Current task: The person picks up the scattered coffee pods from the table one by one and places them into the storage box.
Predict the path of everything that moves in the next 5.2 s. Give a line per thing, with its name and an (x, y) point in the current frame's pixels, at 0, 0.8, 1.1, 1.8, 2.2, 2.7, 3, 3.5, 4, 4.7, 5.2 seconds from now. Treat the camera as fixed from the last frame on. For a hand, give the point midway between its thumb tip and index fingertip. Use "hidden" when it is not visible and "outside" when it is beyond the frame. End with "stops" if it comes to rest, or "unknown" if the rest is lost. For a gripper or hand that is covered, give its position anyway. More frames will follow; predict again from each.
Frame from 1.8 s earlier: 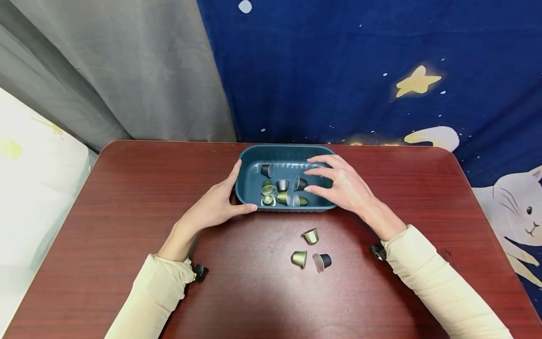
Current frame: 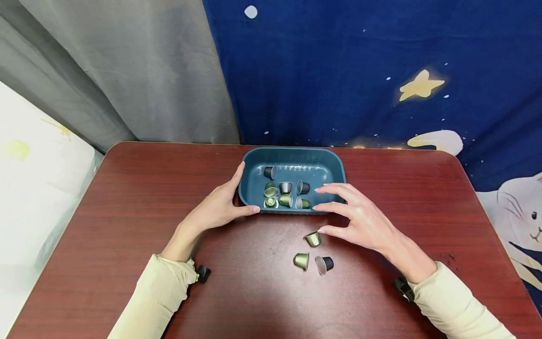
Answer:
metallic green coffee pod: (313, 239) (313, 239) (313, 239) (313, 239) (313, 239) (313, 239) (313, 240) (314, 240) (317, 240) (321, 237) (325, 231)
right hand: (312, 222) (317, 233) (316, 236) (315, 240) (312, 239) (311, 241) (311, 241) (309, 242) (311, 241) (316, 240) (321, 232)

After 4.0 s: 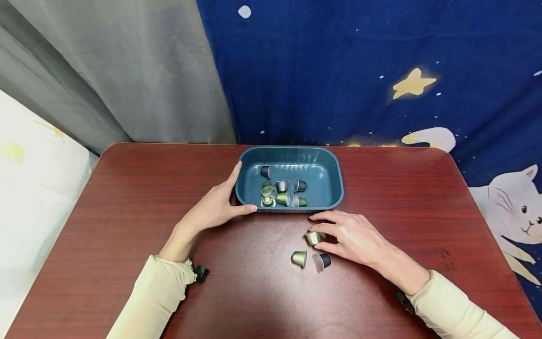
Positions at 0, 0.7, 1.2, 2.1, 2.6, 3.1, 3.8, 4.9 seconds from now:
metallic green coffee pod: (314, 238) (318, 235) (322, 228) (324, 210) (323, 199) (322, 190) (319, 184) (315, 176)
right hand: (309, 239) (313, 238) (318, 230) (320, 213) (318, 202) (318, 193) (314, 187) (311, 178)

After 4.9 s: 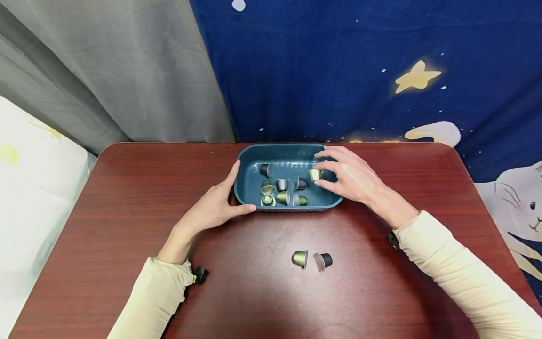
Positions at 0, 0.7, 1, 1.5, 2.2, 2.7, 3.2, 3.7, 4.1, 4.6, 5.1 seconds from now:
metallic green coffee pod: (315, 174) (302, 177) (299, 176) stops
right hand: (311, 177) (298, 178) (294, 178) (294, 173) (293, 176) (293, 178) (293, 177) (293, 175) (294, 176) (301, 182) (306, 188)

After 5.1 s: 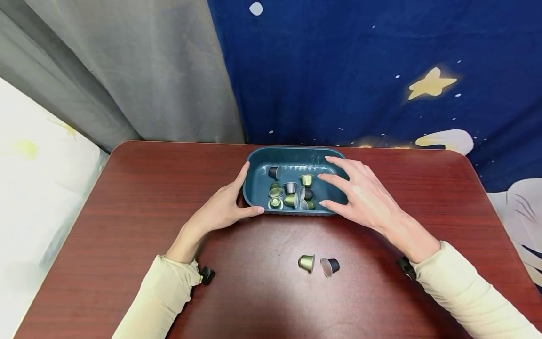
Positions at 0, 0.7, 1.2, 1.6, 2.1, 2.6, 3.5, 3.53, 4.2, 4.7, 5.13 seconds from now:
right hand: (316, 192) (318, 206) (324, 216) (325, 222) (324, 235) (326, 246) (324, 262) (324, 263) (323, 269) stops

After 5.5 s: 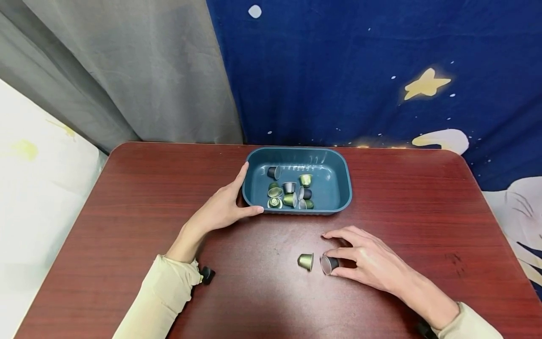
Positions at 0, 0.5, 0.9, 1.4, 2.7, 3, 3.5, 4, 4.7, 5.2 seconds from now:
black coffee pod: (329, 265) (333, 255) (334, 250) (337, 233) (334, 200) (332, 194) (329, 189) (323, 185) (318, 183) (316, 184)
right hand: (322, 266) (327, 258) (329, 253) (332, 235) (332, 202) (330, 196) (325, 192) (319, 188) (313, 184) (309, 184)

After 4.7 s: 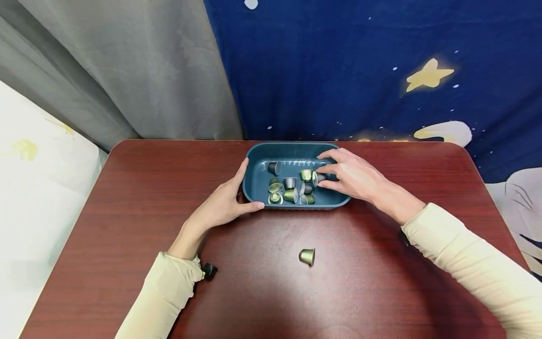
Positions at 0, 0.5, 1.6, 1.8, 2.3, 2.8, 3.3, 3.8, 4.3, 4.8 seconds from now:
right hand: (314, 179) (310, 180) (313, 182) (314, 184) (312, 190) (310, 192) (314, 199) (312, 204) (309, 218) (308, 234)

